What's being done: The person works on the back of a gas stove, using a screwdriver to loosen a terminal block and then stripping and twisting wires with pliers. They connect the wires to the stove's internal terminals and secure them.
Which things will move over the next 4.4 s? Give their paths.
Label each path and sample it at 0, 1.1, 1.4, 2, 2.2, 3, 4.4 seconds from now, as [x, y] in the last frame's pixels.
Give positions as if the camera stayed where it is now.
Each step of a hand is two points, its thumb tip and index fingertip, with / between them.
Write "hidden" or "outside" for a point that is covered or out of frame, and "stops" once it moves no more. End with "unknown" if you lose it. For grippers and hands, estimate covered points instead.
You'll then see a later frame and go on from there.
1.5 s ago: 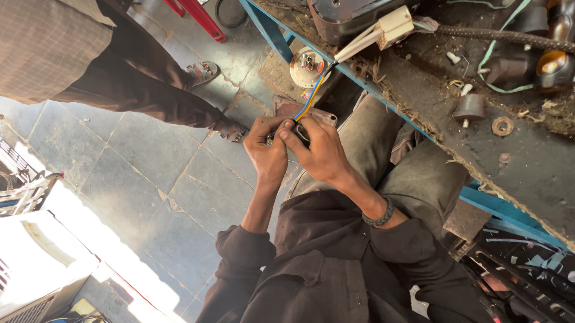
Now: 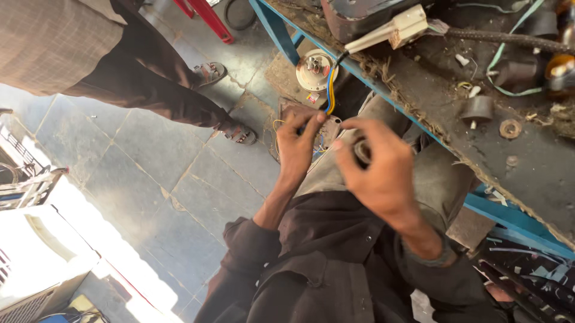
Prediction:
blue and yellow wire bundle: [328, 109] [313, 125] [313, 119] [312, 118] [313, 118] [317, 117] [311, 112]
black electrical tape roll: [362, 151] [342, 121] [342, 128] [341, 124] [336, 130] [339, 131] hidden
left hand: [319, 117]/[319, 115] [305, 140]/[310, 139] [305, 140]/[312, 139] [306, 140]/[303, 136] [308, 138]/[303, 137] [306, 138]/[306, 135] [303, 126]/[306, 121]
right hand: [335, 139]/[342, 128] [315, 119]/[315, 122] [318, 122]/[314, 122] [316, 120]/[312, 121] [312, 128]/[310, 126] [317, 128]/[314, 128] [490, 290]/[477, 266]

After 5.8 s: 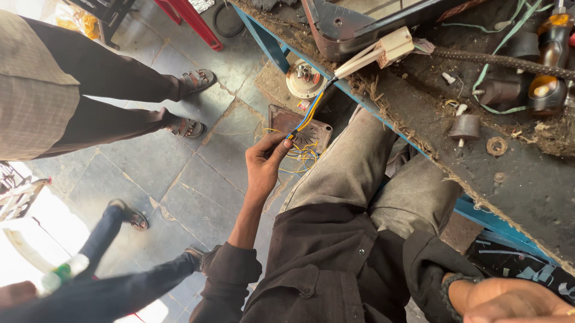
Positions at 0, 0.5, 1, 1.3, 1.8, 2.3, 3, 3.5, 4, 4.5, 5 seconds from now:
blue and yellow wire bundle: [296, 131] [293, 132] [292, 132] [289, 131] [277, 136] [292, 154] [319, 154] [279, 148] [287, 143] stops
black electrical tape roll: hidden hidden hidden hidden outside [315, 153] [328, 119] [285, 128] [299, 157] [275, 164] [275, 168]
left hand: [290, 143]/[291, 137] [285, 144]/[285, 136] [282, 147]/[283, 139] [279, 146]/[280, 138] [260, 150]/[260, 146] [273, 169]/[273, 163] [303, 176]/[305, 168] [261, 171]/[262, 168] [262, 171]/[263, 166] [266, 165]/[257, 148] [266, 165]/[262, 157]
right hand: [515, 314]/[485, 295] outside/[493, 303] [510, 304]/[473, 281] [518, 313]/[484, 288] [440, 308]/[450, 306] [321, 167]/[319, 143] [341, 133]/[339, 118] [294, 147]/[292, 129] [296, 164]/[293, 158] [274, 168]/[270, 160] [280, 172]/[274, 163]

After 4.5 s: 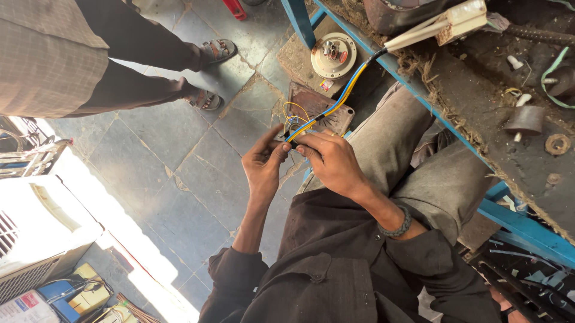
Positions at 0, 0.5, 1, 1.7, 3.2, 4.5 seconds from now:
black electrical tape roll: [299, 144] [298, 148] [304, 140] [298, 143] [287, 158] [303, 141]
left hand: [287, 144]/[279, 126] [287, 144]/[283, 136] [294, 154]/[291, 138] [285, 144]/[276, 126] [278, 147]/[285, 156] [289, 136]/[289, 133]
right hand: [298, 147]/[294, 139] [302, 152]/[296, 143] [310, 139]/[310, 136] [300, 145]/[298, 137] [288, 146]/[290, 140] [286, 145]/[295, 138]

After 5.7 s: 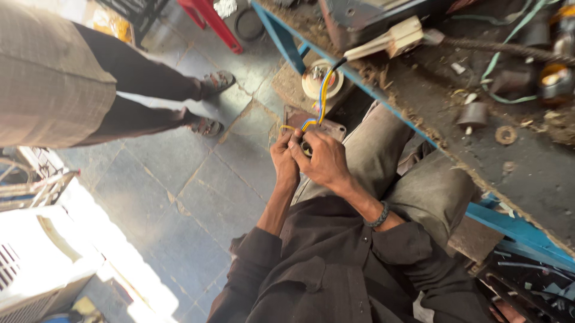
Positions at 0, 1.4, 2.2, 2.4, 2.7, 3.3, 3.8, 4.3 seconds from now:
blue and yellow wire bundle: [311, 122] [296, 160] [289, 154] [286, 126] [321, 39] outside outside outside
black electrical tape roll: [306, 148] hidden [371, 184] [385, 182] [396, 179] [361, 111] [383, 95] hidden
left hand: [298, 134]/[303, 137] [284, 189]/[277, 182] [248, 152]/[244, 145] [246, 108]/[239, 100] [296, 21]/[289, 7] outside outside outside
right hand: [289, 143]/[303, 145] [309, 169]/[313, 153] [332, 173]/[344, 141] [345, 169]/[361, 135] [364, 161]/[376, 138] [322, 94]/[366, 84] [346, 69]/[398, 58] [323, 60]/[346, 26]

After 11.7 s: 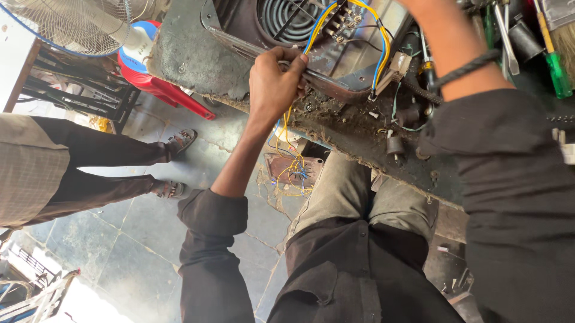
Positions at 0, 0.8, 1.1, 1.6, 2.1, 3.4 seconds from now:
blue and yellow wire bundle: [327, 13] [331, 14] [332, 15] [324, 23] [317, 37] [319, 34]

